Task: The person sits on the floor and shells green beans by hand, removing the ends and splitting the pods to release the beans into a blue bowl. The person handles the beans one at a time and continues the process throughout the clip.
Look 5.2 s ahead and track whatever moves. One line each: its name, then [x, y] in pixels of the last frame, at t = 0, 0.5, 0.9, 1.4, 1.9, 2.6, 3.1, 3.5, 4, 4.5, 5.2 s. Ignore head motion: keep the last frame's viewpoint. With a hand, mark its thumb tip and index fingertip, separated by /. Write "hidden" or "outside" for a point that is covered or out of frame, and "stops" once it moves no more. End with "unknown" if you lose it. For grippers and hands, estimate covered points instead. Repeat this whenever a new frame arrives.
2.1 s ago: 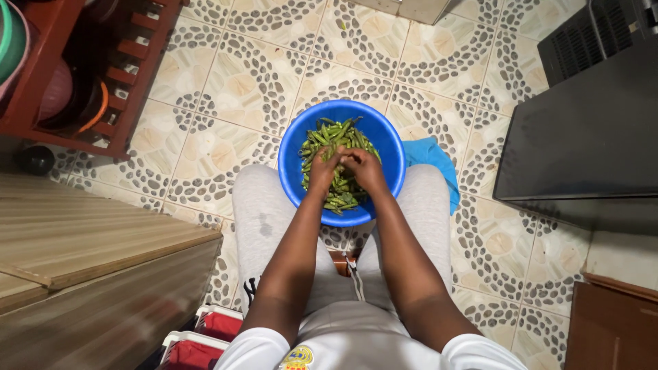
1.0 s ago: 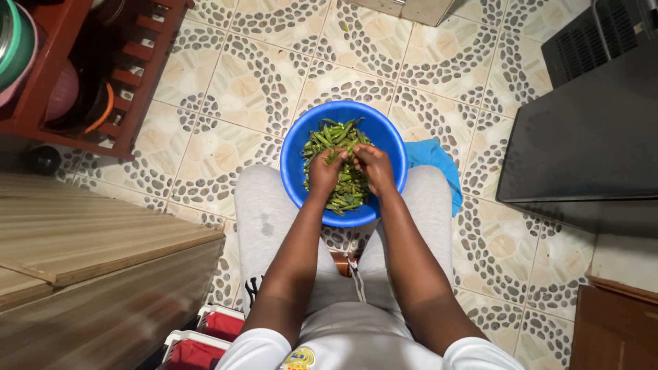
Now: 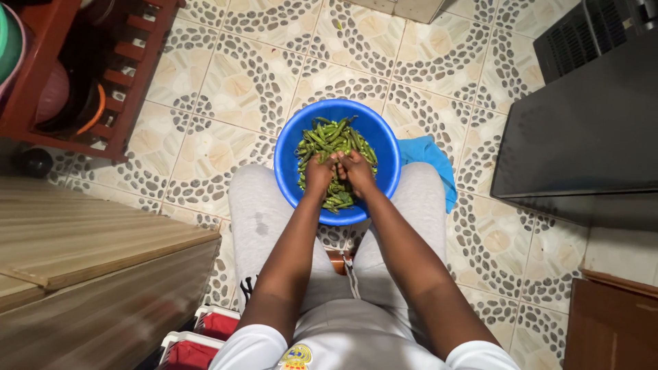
bunch of empty green pods: [323, 157] [317, 156] [319, 155] [316, 153] [304, 150] [321, 155] [320, 154] [319, 153] [317, 153] stops
left hand: [335, 154]/[334, 159] [333, 149]/[331, 151] [334, 148]/[332, 154] [333, 149]/[315, 154] [318, 137]/[319, 145] [340, 151]/[336, 157] [339, 149]/[333, 152] [333, 147]/[332, 147] [331, 148]/[328, 147] [325, 142]/[322, 145] [330, 145]/[326, 143]
right hand: [338, 152]/[341, 159] [342, 154]/[339, 153] [338, 151]/[341, 153] [344, 159]/[349, 132] [337, 159]/[339, 155] [333, 165]/[333, 161] [334, 160]/[336, 160] [334, 164]/[340, 151] [343, 156]/[341, 152] [346, 147]/[344, 144] [337, 155]/[335, 150]

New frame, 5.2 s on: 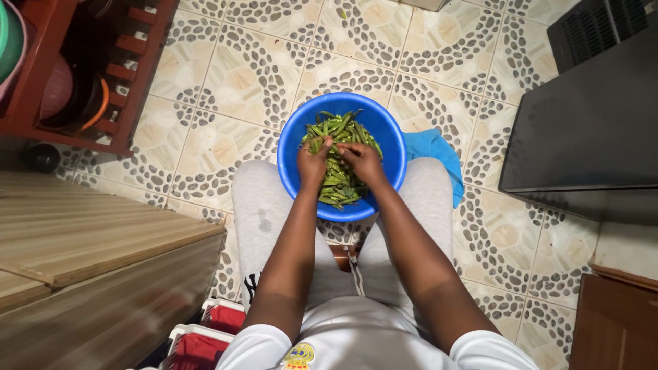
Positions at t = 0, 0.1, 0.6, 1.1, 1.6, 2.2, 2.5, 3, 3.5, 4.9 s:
bunch of empty green pods: [315, 146] [317, 146] [326, 150] [330, 150] [332, 150] [318, 147] [324, 148] [293, 144] [333, 153] [320, 146]
left hand: [332, 140]/[328, 138] [334, 141]/[331, 139] [342, 147]/[336, 146] [341, 147]/[336, 147] [344, 148]/[337, 147] [334, 145]/[334, 146] [337, 141]/[333, 145] [304, 132]/[301, 134] [348, 151]/[343, 154] [333, 138]/[332, 136]
right hand: [339, 150]/[338, 145] [338, 153]/[335, 146] [335, 160]/[339, 164] [339, 162]/[341, 168] [346, 155]/[346, 160] [339, 152]/[340, 155] [340, 154]/[337, 160] [333, 167]/[331, 159] [350, 142]/[351, 137] [342, 152]/[339, 145]

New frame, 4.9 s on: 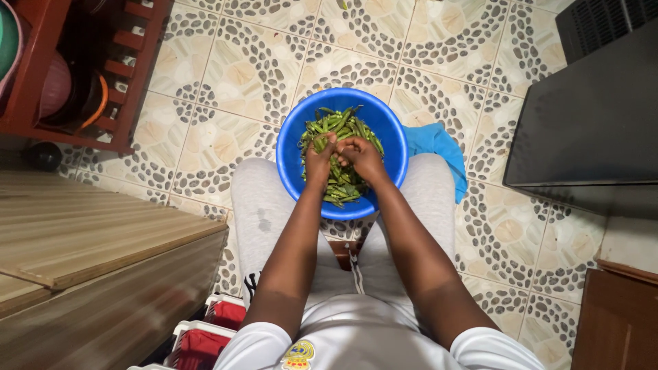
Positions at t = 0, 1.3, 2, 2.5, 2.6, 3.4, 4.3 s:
bunch of empty green pods: [320, 144] [333, 149] [336, 153] [340, 156] [342, 156] [316, 154] [329, 151]
green bean pod: [336, 147] [347, 143] [348, 149] [351, 154] [349, 153] hidden hidden
left hand: [333, 135]/[331, 133] [351, 145]/[349, 142] [345, 149]/[348, 157] [350, 152]/[350, 156] [349, 153]/[346, 157] [326, 144]/[326, 152] [346, 143]/[344, 143]
right hand: [341, 149]/[338, 142] [351, 136]/[352, 130] [349, 137]/[349, 139] [355, 139]/[350, 138] [353, 144]/[345, 142] [342, 163]/[341, 161] [346, 156]/[344, 152]

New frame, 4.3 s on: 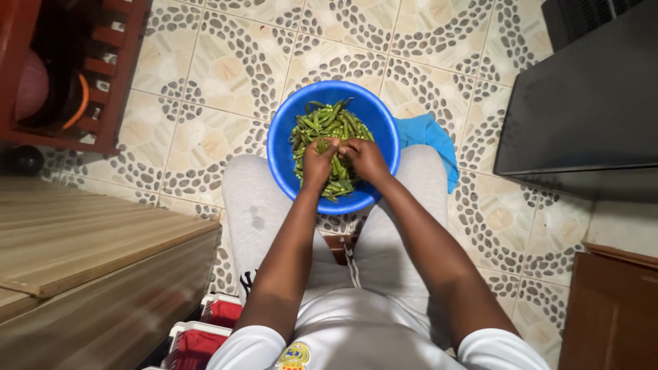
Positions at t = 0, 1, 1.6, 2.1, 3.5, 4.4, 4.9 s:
bunch of empty green pods: [322, 146] [313, 144] [329, 153] [325, 152] [317, 144] [287, 138] [315, 143]
left hand: [338, 137]/[336, 137] [324, 137]/[325, 138] [341, 150]/[339, 149] [330, 146]/[332, 158] [331, 140]/[332, 143] [299, 129]/[301, 134] [333, 141]/[329, 141]

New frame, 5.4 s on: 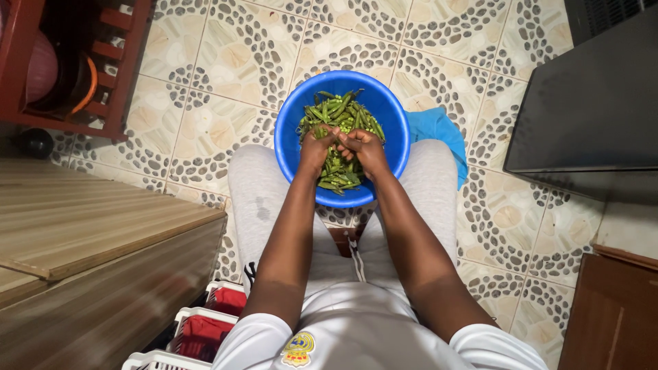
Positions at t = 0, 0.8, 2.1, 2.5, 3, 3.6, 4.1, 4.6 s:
bunch of empty green pods: [320, 133] [326, 133] [295, 130] [289, 126] [313, 132] [325, 137] [311, 129] [317, 130]
green bean pod: [338, 138] [340, 139] [325, 126] hidden hidden hidden hidden hidden
green bean pod: hidden hidden hidden hidden [331, 131] [339, 140] [344, 138] [343, 130]
left hand: [339, 128]/[334, 131] [339, 129]/[336, 125] [314, 122]/[311, 121] [307, 116]/[303, 120] [333, 124]/[327, 128] [344, 136]/[325, 140] [328, 125]/[330, 122] [339, 125]/[337, 121]
right hand: [339, 135]/[344, 141] [342, 131]/[343, 128] [331, 132]/[331, 124] [328, 137]/[327, 129] [333, 135]/[330, 125] [339, 146]/[343, 142] [345, 139]/[344, 137] [349, 131]/[351, 121]

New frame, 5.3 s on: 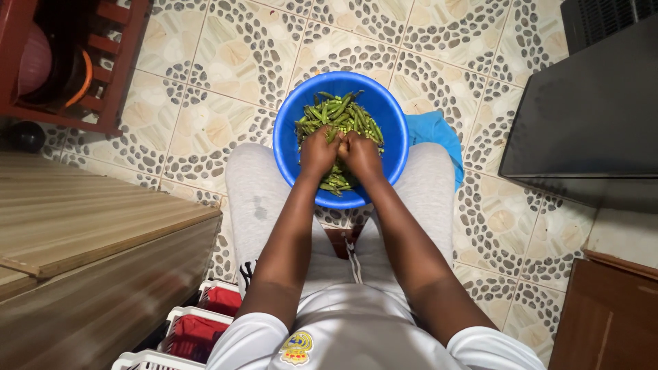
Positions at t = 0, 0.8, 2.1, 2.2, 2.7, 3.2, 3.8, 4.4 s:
bunch of empty green pods: [331, 135] [322, 131] [324, 131] [321, 132] [319, 129] [320, 132] [304, 128] [323, 133]
green bean pod: hidden hidden hidden hidden hidden hidden [331, 153] [344, 142]
left hand: [342, 134]/[336, 135] [335, 129]/[333, 131] [340, 127]/[338, 131] [337, 127]/[332, 131] [338, 124]/[331, 132] [357, 132]/[343, 129] [325, 122]/[320, 122] [343, 129]/[340, 130]
right hand: [343, 142]/[347, 145] [340, 141]/[344, 130] [341, 140]/[340, 134] [343, 146]/[340, 136] [343, 138]/[354, 120] [344, 135]/[348, 128] [329, 167]/[333, 154] [347, 132]/[343, 136]

